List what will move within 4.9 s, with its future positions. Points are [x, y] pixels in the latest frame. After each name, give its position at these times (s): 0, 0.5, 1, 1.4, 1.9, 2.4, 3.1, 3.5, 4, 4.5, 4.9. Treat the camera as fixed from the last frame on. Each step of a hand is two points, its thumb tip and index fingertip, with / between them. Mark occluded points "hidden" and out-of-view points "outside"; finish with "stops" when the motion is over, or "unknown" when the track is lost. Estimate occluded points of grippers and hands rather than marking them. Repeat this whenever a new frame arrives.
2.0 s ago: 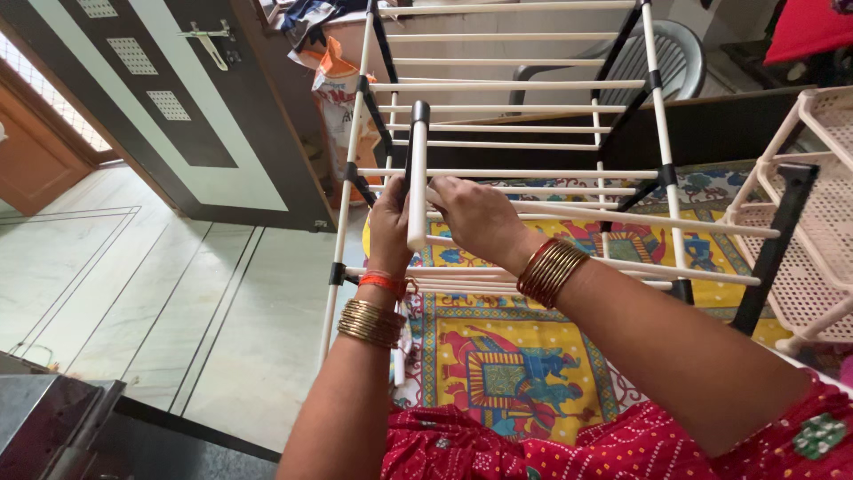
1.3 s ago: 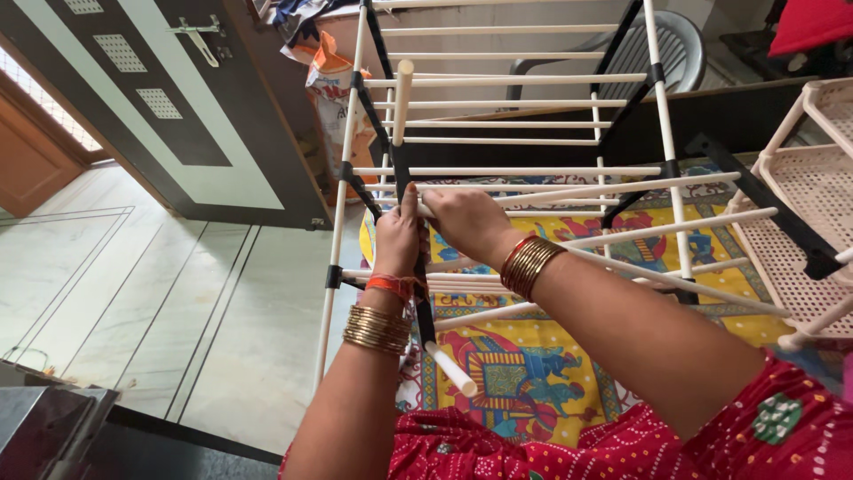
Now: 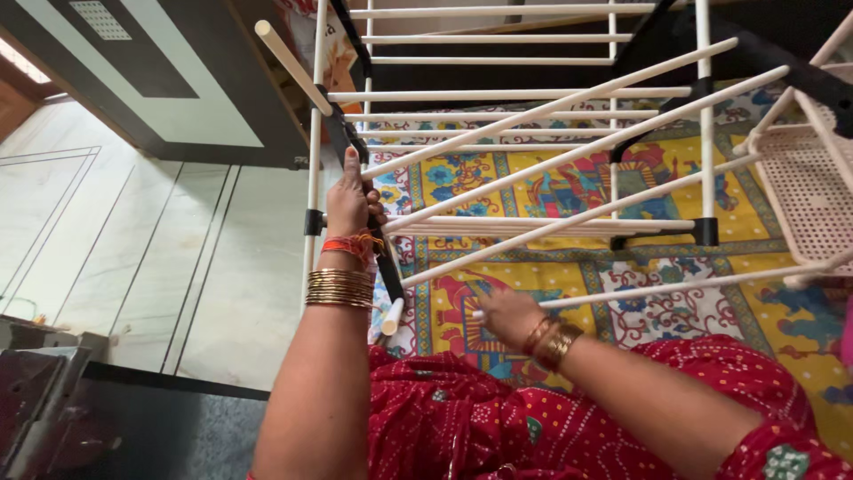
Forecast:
black plastic side bracket: [365, 200] [368, 204] [390, 191] [390, 215] [382, 204] [379, 203] [378, 200] [373, 197] [364, 181] [300, 186] [321, 177]
black plastic side bracket: [786, 64] [787, 59] [793, 63] [798, 66] [804, 71] [813, 68] [813, 66] [803, 68] [795, 108] [758, 196] [775, 98]
long white rod: [646, 291] [609, 309] stops
short white rod: [393, 316] [390, 308] [394, 202] [384, 202] [410, 216] [504, 286] [522, 299] stops
long white rod: [581, 220] [578, 221] [594, 210] [595, 221] [586, 222] [584, 222] [585, 222] [581, 225] [572, 228] [596, 209] [600, 238]
long white rod: [586, 149] [590, 148] [618, 120] [625, 122] [601, 145] [601, 144] [604, 139] [595, 140] [591, 159] [533, 195] [548, 144]
long white rod: [550, 108] [552, 111] [578, 101] [580, 109] [566, 111] [570, 112] [570, 112] [562, 111] [565, 115] [516, 148] [521, 104]
short white rod: [295, 69] [304, 80] [349, 61] [346, 88] [330, 67] [333, 72] [333, 66] [327, 60] [335, 26] [282, 18] [272, 19]
short white rod: hidden hidden hidden hidden hidden hidden hidden hidden hidden [838, 247] outside
left hand: [346, 148]/[363, 185] [352, 158]/[373, 190] [395, 221]/[416, 225] [391, 234]/[411, 244] [388, 232]/[409, 245] [384, 226]/[404, 246] [379, 222]/[392, 238] [377, 221]/[389, 232] [372, 207]/[380, 225] [310, 204]/[321, 231] [321, 199]/[339, 225]
right hand: [480, 323]/[482, 305] [401, 342]/[399, 303] [374, 209]/[398, 249] [367, 218]/[400, 256] [410, 220]/[419, 223] [508, 297]/[508, 279] [408, 270]/[398, 251] [395, 277]/[404, 258] [380, 261]/[391, 262] [420, 245]/[458, 250] [420, 296]/[442, 299]

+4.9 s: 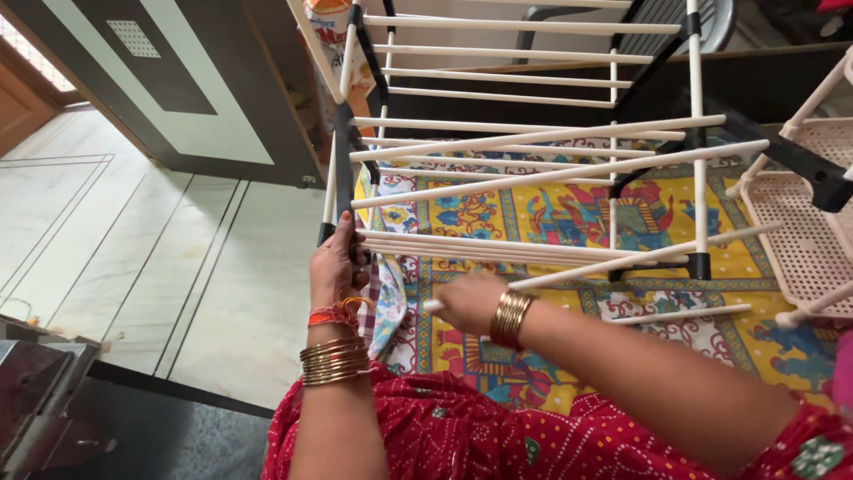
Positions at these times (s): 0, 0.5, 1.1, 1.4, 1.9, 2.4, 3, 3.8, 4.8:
black plastic side bracket: [345, 193] [348, 188] [354, 157] [353, 149] [389, 166] [419, 194] [408, 186] [393, 190] [415, 180]
black plastic side bracket: [770, 144] [770, 134] outside outside [788, 162] [811, 165] [810, 178] [810, 114] [810, 252]
long white rod: [606, 265] [553, 304] [602, 352] [558, 310] [550, 321] stops
long white rod: [560, 175] [560, 167] [618, 139] [619, 129] [593, 178] [637, 220] [638, 217] [627, 210] [612, 280]
long white rod: [536, 137] [537, 130] [600, 87] [600, 75] [575, 128] [631, 176] [626, 173] [614, 146] [623, 221]
short white rod: [316, 49] [320, 44] [335, 9] [330, 4] [380, 18] [421, 51] [405, 36] [376, 43] [423, 87]
short white rod: [845, 222] outside hidden hidden hidden hidden hidden hidden hidden
left hand: [344, 213]/[358, 239] [347, 211]/[359, 236] [351, 182]/[363, 207] [352, 179]/[366, 205] [390, 207]/[399, 231] [416, 201]/[421, 224] [412, 198]/[417, 218] [393, 197]/[397, 216] [417, 171]/[422, 194]
right hand: [431, 312]/[451, 316] [392, 363]/[401, 359] [394, 435]/[403, 428] [434, 345]/[439, 346] [454, 207]/[436, 173] [438, 218]/[440, 211] [424, 226]/[433, 229] [424, 241]/[426, 242] [432, 192]/[434, 184]

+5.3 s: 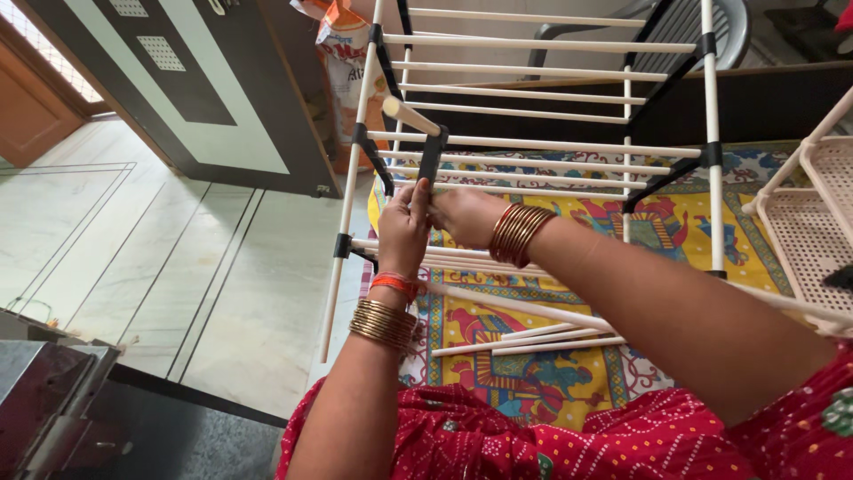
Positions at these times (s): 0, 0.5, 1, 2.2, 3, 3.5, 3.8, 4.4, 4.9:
black plastic side bracket: [421, 193] [420, 232] [432, 257] [575, 359] stops
black plastic side bracket: [840, 277] hidden hidden outside [408, 171] [428, 243] [466, 255] [410, 266] [443, 286]
long white rod: [586, 321] [650, 302] [682, 285] [538, 192] [634, 203] [654, 221] [681, 262] [696, 296] [675, 358]
long white rod: [653, 267] [652, 245] [674, 225] [478, 227] [585, 273] [634, 291] [657, 301] [631, 319] [677, 307]
short white rod: [412, 117] [477, 157] hidden [659, 367] stops
short white rod: hidden hidden hidden hidden [462, 35] [433, 95] [495, 108] [400, 126] [423, 148]
left hand: [424, 183]/[436, 202] [422, 219]/[428, 231] [434, 256]/[444, 254] [478, 163]/[492, 158] [389, 216]/[406, 206] [420, 215]/[430, 202] [474, 197]/[484, 210] [418, 206]/[428, 222] [438, 221]/[450, 239]
right hand: [428, 218]/[428, 218] [453, 234]/[448, 226] [440, 287]/[450, 277] [522, 212]/[527, 182] [552, 192]/[547, 199] [566, 220]/[571, 227] [505, 231]/[506, 221] [534, 246]/[540, 263] [464, 310]/[477, 300]

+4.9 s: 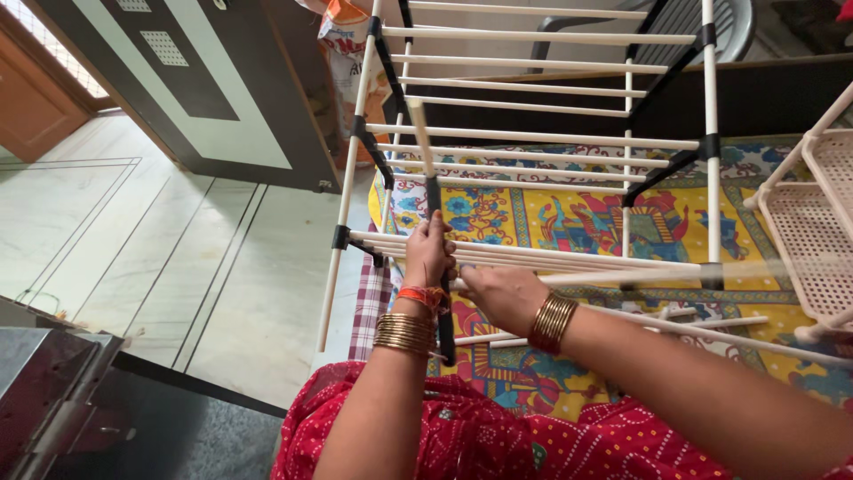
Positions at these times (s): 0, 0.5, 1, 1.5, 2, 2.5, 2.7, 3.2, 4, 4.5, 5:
black plastic side bracket: [440, 271] [411, 231] [431, 267] [445, 273] [441, 285] [468, 312] [478, 319] stops
long white rod: [653, 325] [674, 315] [571, 399] stops
long white rod: [653, 275] [681, 335] [559, 400] stops
short white rod: [422, 137] [456, 134] [536, 244] [546, 265] [566, 315] [570, 325] [558, 302] stops
short white rod: [328, 300] [328, 300] [328, 300] [328, 300] [328, 300] [328, 300] [328, 300] [333, 288] [422, 326] [498, 354] [498, 354]
left hand: [437, 209]/[449, 227] [422, 203]/[426, 211] [464, 256]/[455, 231] [483, 264]/[477, 252] [470, 277]/[460, 282] [487, 319]/[494, 301] [462, 277]/[462, 271] [351, 247]/[341, 252] [476, 300]/[466, 304] [536, 265]/[535, 247] [678, 266]/[674, 264]
right hand: [460, 294]/[473, 285] [510, 294]/[518, 290] [519, 288]/[501, 284] [513, 228]/[520, 238] [526, 246]/[547, 283] [553, 299]/[558, 283] [558, 291]/[556, 284] [417, 244]/[431, 242] [434, 247]/[453, 248] [605, 227]/[608, 219] [693, 244]/[691, 261]

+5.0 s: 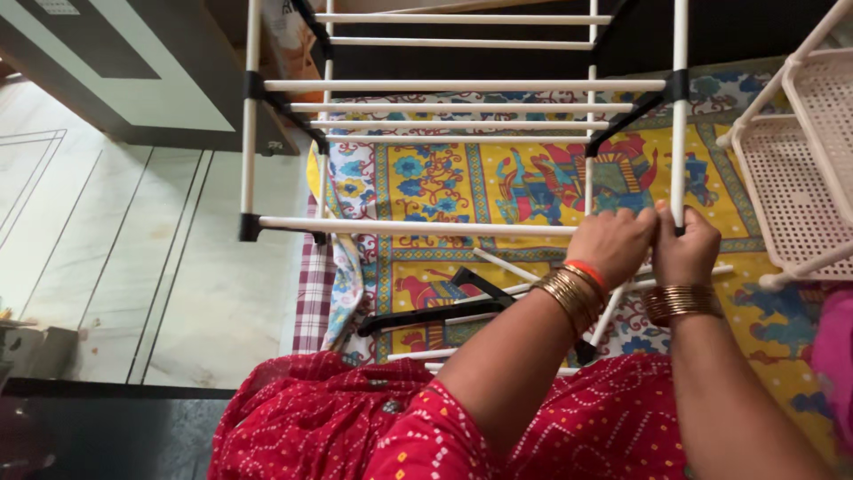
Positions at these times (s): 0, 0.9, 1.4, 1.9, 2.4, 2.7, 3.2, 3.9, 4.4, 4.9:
white drying rack with black joints: [464, 67] [464, 67] [464, 67] [464, 67] [464, 67] [464, 67] [439, 63] [450, 73] stops
long white rod: [460, 228] [456, 225] [462, 232] [463, 229] [463, 229] [463, 229] [463, 229] [463, 229] [430, 245] [424, 243]
long white rod: [465, 234] [465, 234] [465, 234] [458, 227] [455, 221] [440, 239] stops
long white rod: hidden hidden hidden hidden hidden [450, 236] [446, 236] [431, 234] stops
left hand: [642, 232]/[639, 229] [655, 229]/[623, 233] [652, 251]/[615, 261] [630, 236]/[625, 235] [631, 239]/[619, 241] [610, 240]/[595, 247] [607, 226]/[582, 245] [291, 183]/[278, 151] [244, 206]/[249, 219] [249, 205]/[266, 218]
right hand: [660, 203]/[658, 221] [660, 199]/[653, 219] [698, 195]/[664, 208] [681, 204]/[655, 206] [669, 210]/[667, 231] [665, 213]/[663, 234] [660, 215]/[656, 232] [645, 206]/[682, 176] [402, 250]/[411, 232] [299, 231]/[292, 227]

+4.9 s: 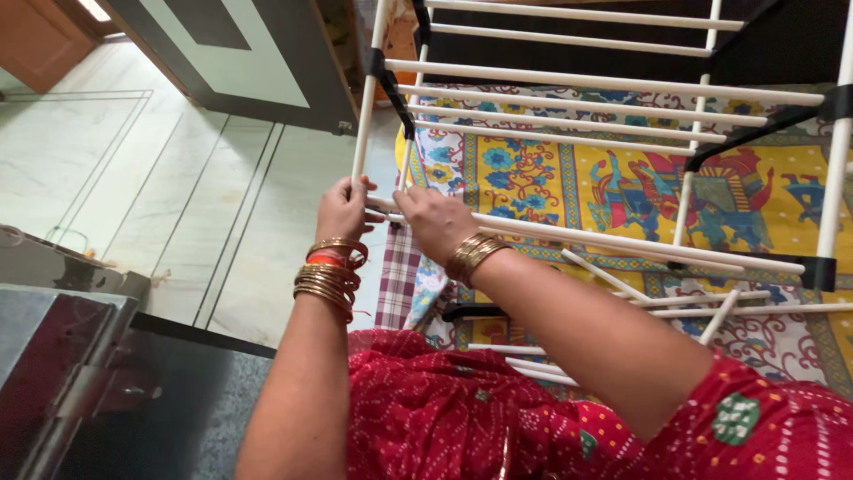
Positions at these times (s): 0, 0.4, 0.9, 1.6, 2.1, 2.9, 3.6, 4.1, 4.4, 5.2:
white drying rack with black joints: [597, 64] [597, 64] [597, 64] [597, 64] [651, 57] [663, 54] [654, 53] stops
long white rod: [580, 235] [579, 229] [581, 274] [580, 327] [569, 339] stops
long white rod: [562, 243] [562, 243] [562, 243] [562, 243] [611, 244] [632, 288] [565, 356] stops
long white rod: [578, 226] [578, 226] [578, 226] [578, 226] [578, 226] [578, 226] [596, 221] stops
left hand: [363, 175]/[373, 189] [367, 172]/[373, 188] [370, 185]/[361, 182] [366, 178]/[357, 195] [423, 167]/[408, 185] [417, 174]/[409, 186] [380, 210]/[396, 206] [438, 213]/[444, 217] [437, 218]/[433, 224] [698, 252]/[704, 246]
right hand: [412, 206]/[403, 201] [390, 205]/[404, 208] [395, 285]/[415, 284] [509, 322]/[518, 303] [431, 205]/[424, 196] [427, 220]/[443, 224] [475, 247]/[490, 244] [456, 244]/[466, 238] [516, 255]/[523, 237] [818, 299]/[831, 278]

